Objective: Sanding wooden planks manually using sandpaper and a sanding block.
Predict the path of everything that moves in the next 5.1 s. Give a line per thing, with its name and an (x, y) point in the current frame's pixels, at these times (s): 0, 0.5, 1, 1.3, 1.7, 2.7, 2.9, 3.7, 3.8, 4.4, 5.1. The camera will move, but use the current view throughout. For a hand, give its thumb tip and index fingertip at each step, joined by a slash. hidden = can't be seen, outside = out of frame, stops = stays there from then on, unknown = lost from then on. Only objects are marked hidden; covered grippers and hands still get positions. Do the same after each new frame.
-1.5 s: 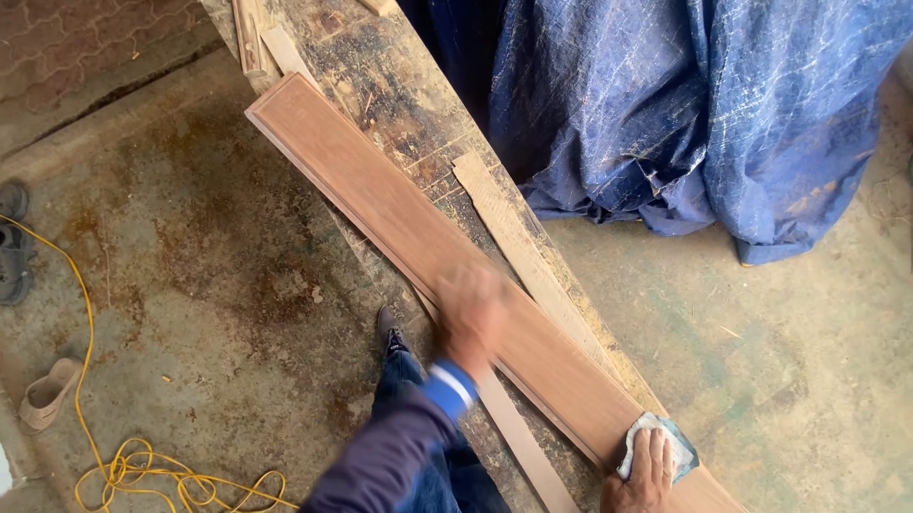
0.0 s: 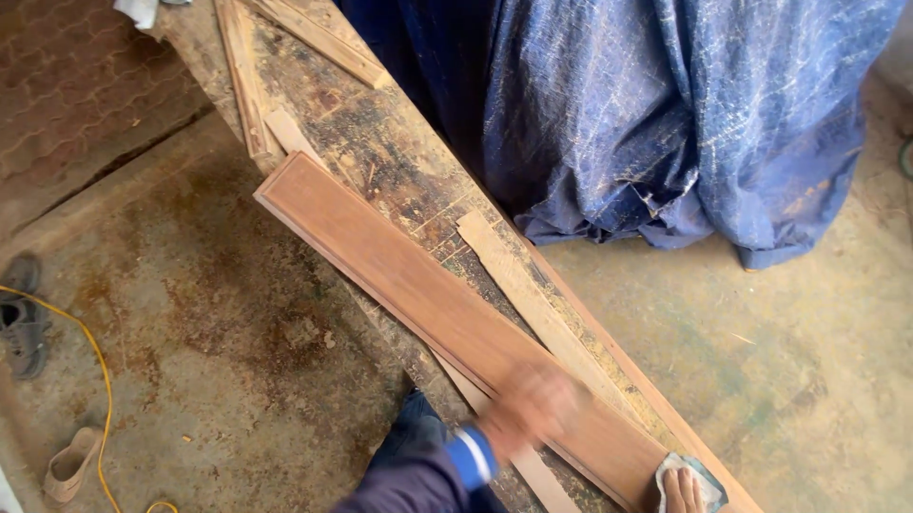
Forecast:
long reddish wooden plank with moulded edge: hidden (480, 335) (478, 328) (482, 329) (490, 330) (492, 337) (495, 349) (507, 367) (506, 366) (495, 358) (469, 327)
folded white and teal sandpaper: hidden (532, 371) (503, 381) (602, 460) (528, 415) (490, 385) (622, 490) outside (612, 496) outside (470, 382)
brown sanding block: (556, 395) (420, 247) (418, 244) (420, 237) (419, 237) (415, 243) (416, 245) (492, 312) (490, 310) (485, 305) (415, 242)
left hand: (557, 414)/(567, 393) (436, 270)/(432, 237) (436, 266)/(431, 235) (436, 262)/(431, 230) (436, 260)/(430, 226) (431, 266)/(427, 234) (431, 270)/(428, 238) (500, 341)/(503, 310) (498, 340)/(500, 308) (497, 333)/(498, 303) (415, 270)/(430, 243)

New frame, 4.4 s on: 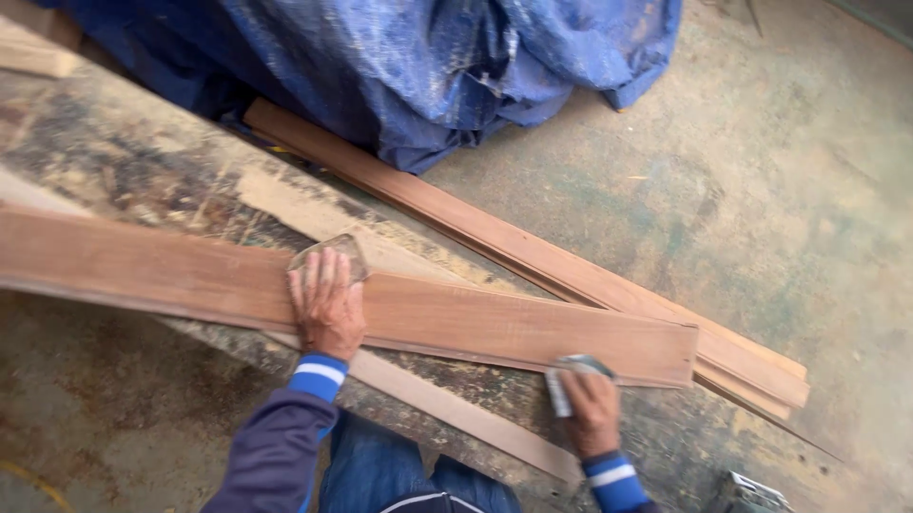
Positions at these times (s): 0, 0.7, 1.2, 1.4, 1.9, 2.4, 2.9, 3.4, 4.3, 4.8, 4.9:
long reddish wooden plank with moulded edge: (368, 309) (320, 292) (307, 287) (304, 286) (308, 290) (315, 295) (311, 296) (312, 293) (308, 294) stops
folded white and teal sandpaper: (578, 382) (355, 345) (429, 356) (346, 339) (591, 344) (534, 321) (405, 315) (398, 341) (440, 343) (399, 341) (421, 341)
brown sanding block: (331, 262) (220, 229) (223, 229) (222, 229) (223, 230) (214, 229) (213, 228) (217, 224) (219, 226) (215, 226) (212, 227)
left hand: (360, 285)/(344, 253) (238, 259)/(237, 223) (236, 258)/(237, 223) (234, 258)/(235, 225) (235, 260)/(237, 227) (225, 259)/(228, 228) stops
right hand: (564, 398)/(561, 371) (355, 364)/(347, 337) (409, 362)/(412, 343) (350, 353)/(341, 328) (577, 359)/(584, 335) (506, 333)/(516, 303) (400, 329)/(401, 297) (392, 356)/(392, 325) (439, 340)/(444, 320) (398, 346)/(397, 319) (411, 353)/(409, 327)

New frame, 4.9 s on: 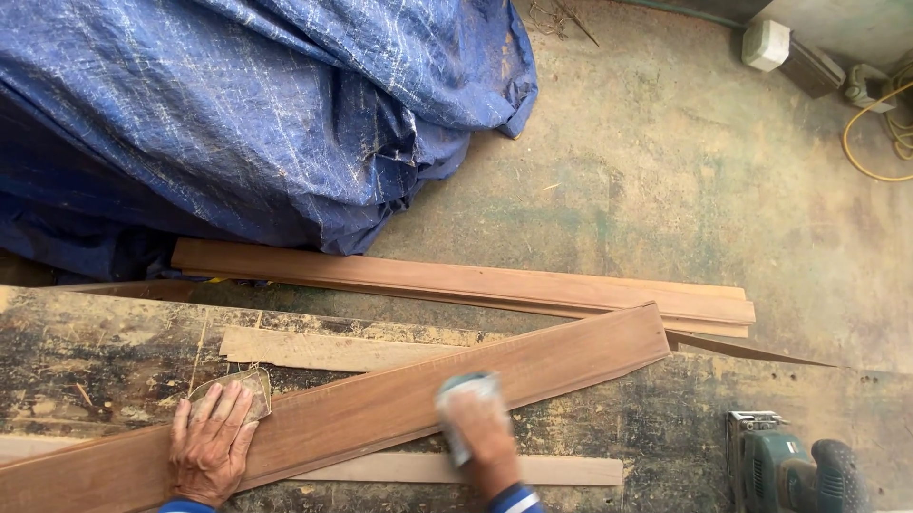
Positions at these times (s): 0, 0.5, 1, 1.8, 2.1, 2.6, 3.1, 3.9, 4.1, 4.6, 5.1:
long reddish wooden plank with moulded edge: (342, 418) (371, 420) (354, 417) (374, 395) (409, 385) (416, 385) (413, 388) (407, 395) (424, 398) (391, 399) (360, 405)
folded white and teal sandpaper: (471, 409) (354, 429) (554, 355) (674, 317) (668, 331) (673, 336) (674, 337) (669, 324) (673, 323) (524, 343) (473, 398)
brown sanding block: (233, 396) (237, 403) (230, 407) (501, 373) (557, 371) (595, 369) (584, 373) (592, 343) (446, 375) (291, 409) (285, 407)
left hand: (253, 422)/(248, 391) (256, 426)/(251, 395) (249, 432)/(245, 401) (500, 392)/(522, 371) (548, 386)/(574, 370) (589, 390)/(604, 369) (586, 386)/(592, 374) (582, 358)/(591, 337) (465, 380)/(464, 366) (321, 423)/(298, 396) (317, 423)/(293, 395)
right hand: (465, 424)/(455, 401) (363, 450)/(344, 418) (512, 375)/(514, 347) (677, 330)/(679, 304) (655, 357)/(654, 319) (661, 368)/(655, 327) (661, 365)/(655, 328) (658, 361)/(649, 319) (649, 361)/(644, 321) (514, 371)/(507, 339) (476, 424)/(460, 392)

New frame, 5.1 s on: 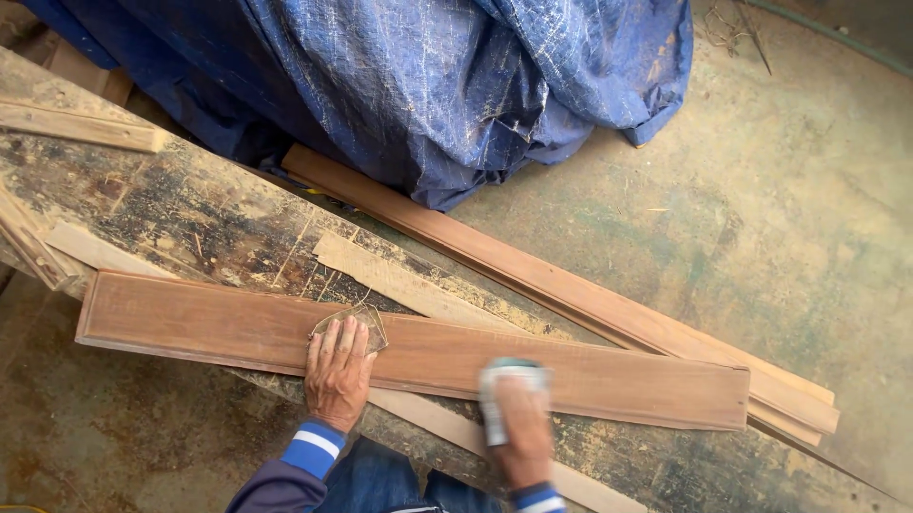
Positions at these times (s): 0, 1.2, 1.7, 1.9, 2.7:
long reddish wooden plank with moulded edge: (414, 356) (355, 374) (286, 355) (268, 358) (279, 367)
folded white and teal sandpaper: (514, 395) (358, 355) (370, 340) (221, 331) (318, 338)
brown sanding block: (352, 331) (216, 341) (139, 328) (151, 330) (115, 318)
left hand: (372, 356)/(363, 324) (247, 355)/(220, 327) (174, 343)/(145, 313) (153, 348)/(153, 317) (121, 341)/(128, 310)
right hand: (506, 418)/(505, 384) (368, 389)/(335, 352) (365, 367)/(343, 346) (222, 368)/(195, 336) (313, 372)/(297, 329)

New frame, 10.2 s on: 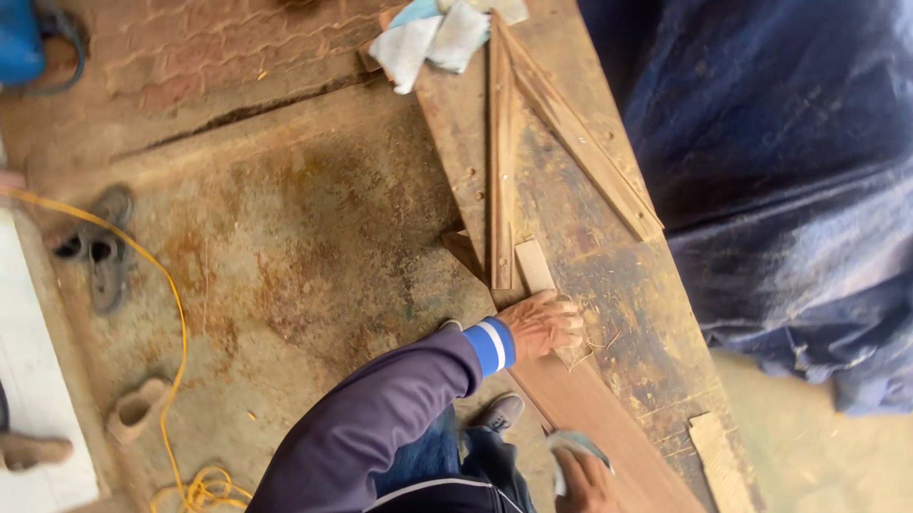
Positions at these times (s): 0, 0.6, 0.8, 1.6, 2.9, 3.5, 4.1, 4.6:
long reddish wooden plank with moulded edge: (613, 435) (610, 457) (610, 469) outside outside outside outside outside
folded white and teal sandpaper: hidden (553, 437) (503, 379) (507, 389) (499, 378) (548, 487) outside outside
brown sanding block: (573, 336) (569, 349) (567, 343) (562, 343) (544, 322) (581, 415) stops
left hand: (553, 340)/(577, 338) (562, 348)/(564, 352) (560, 345)/(561, 348) (554, 343)/(556, 348) (531, 337)/(548, 333) (564, 430)/(601, 424) stops

